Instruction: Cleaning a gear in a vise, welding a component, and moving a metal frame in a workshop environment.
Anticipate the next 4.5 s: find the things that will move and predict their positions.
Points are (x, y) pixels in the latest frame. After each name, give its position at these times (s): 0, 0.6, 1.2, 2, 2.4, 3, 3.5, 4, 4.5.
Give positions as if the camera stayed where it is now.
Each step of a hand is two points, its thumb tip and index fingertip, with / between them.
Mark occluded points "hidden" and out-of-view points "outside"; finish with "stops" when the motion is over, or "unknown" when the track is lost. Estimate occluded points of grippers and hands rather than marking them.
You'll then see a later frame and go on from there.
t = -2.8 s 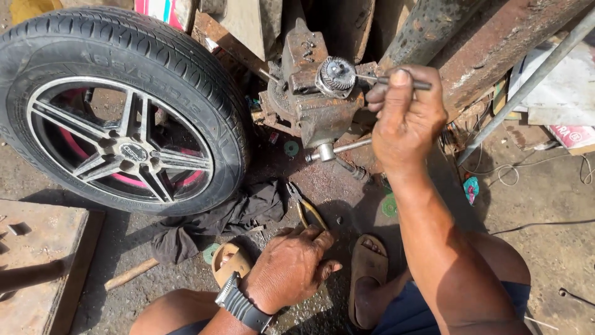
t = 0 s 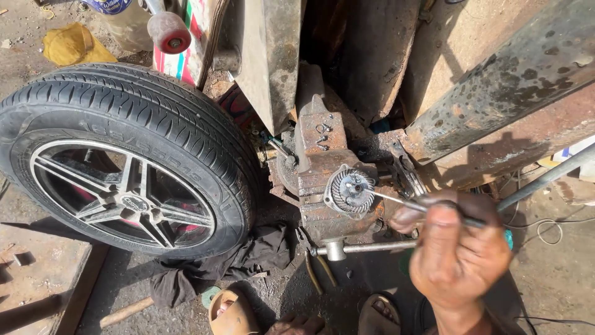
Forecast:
small black-handled screwdriver: (426, 207) (449, 207) (422, 192) (451, 199) (455, 205) (434, 213) (461, 207) (433, 202) (437, 213)
left hand: outside/(330, 331) outside outside outside outside outside outside outside outside
right hand: (440, 208)/(435, 203) (477, 208)/(466, 205) (452, 185)/(432, 190) (489, 196)/(468, 200) (493, 201)/(478, 202) (469, 212)/(446, 210) (502, 202)/(483, 203) (464, 197)/(446, 197) (472, 209)/(449, 210)

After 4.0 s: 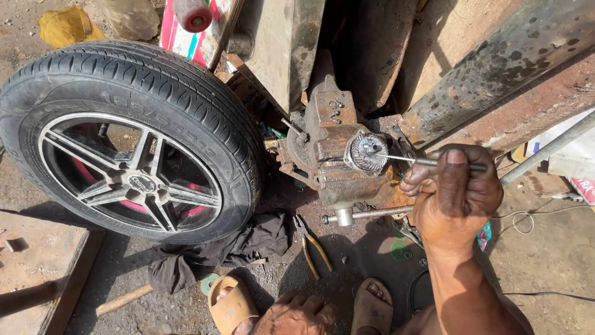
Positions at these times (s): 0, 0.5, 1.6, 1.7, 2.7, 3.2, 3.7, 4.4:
small black-handled screwdriver: (431, 162) (436, 167) (445, 155) (460, 210) (370, 269) hidden hidden hidden
left hand: outside/(336, 313) outside/(339, 314) outside/(333, 315) outside/(337, 315) outside/(339, 320) outside/(259, 313) outside (355, 301)/(341, 273)
right hand: (458, 153)/(442, 158) (465, 159)/(445, 165) (466, 142)/(461, 154) (482, 204)/(470, 198) (378, 279)/(369, 262) outside outside unknown

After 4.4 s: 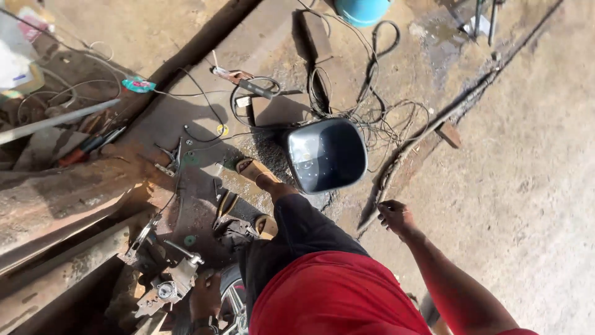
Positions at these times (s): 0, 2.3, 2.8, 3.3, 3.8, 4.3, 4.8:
left hand: (219, 276)/(216, 273) outside unknown

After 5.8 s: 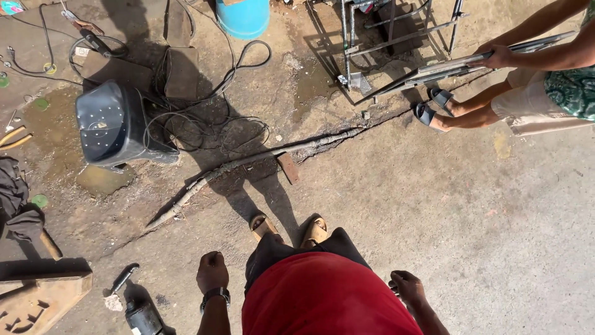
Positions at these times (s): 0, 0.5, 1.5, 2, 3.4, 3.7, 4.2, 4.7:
left hand: (219, 254)/(218, 252) (231, 251)/(231, 250) (234, 247)/(231, 245) (258, 238)/(252, 231) (413, 245)/(415, 224) (386, 242)/(402, 223) (373, 240)/(382, 217) (372, 243)/(379, 216)
right hand: (393, 274)/(389, 274) (385, 264)/(380, 264) (393, 266)/(393, 266) (400, 254)/(398, 253) (465, 201)/(460, 202) (464, 225)/(459, 225) (439, 255)/(434, 256) (437, 242)/(433, 243)

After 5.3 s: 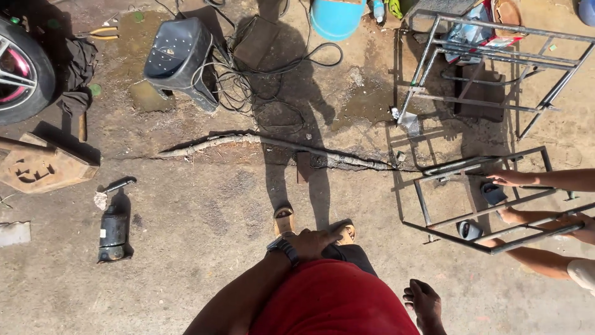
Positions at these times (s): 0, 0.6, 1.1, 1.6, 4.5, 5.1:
welded metal tube frame: (497, 205) (497, 205) (497, 205) (497, 205) (501, 198) (471, 201)
left hand: (330, 260)/(344, 234) (336, 267)/(349, 240) (325, 269)/(345, 245) (329, 281)/(342, 252) (359, 333)/(341, 326) (342, 309)/(325, 301)
right hand: (412, 282)/(409, 282) (413, 301)/(408, 300) (408, 299)/(406, 300) (397, 312)/(395, 314) (504, 218)/(509, 215) (489, 182)/(500, 176)

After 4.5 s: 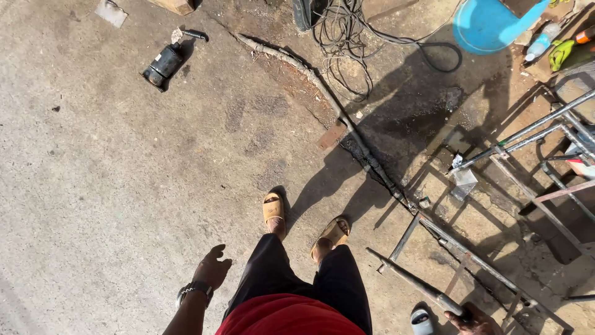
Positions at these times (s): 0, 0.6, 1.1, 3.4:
welded metal tube frame: (456, 284) (420, 248) (385, 218) outside
left hand: (229, 261)/(224, 246) (233, 230)/(231, 218) (185, 161)/(189, 153) outside
right hand: (447, 314)/(455, 317) (454, 252)/(471, 258) (431, 206)/(413, 218) outside

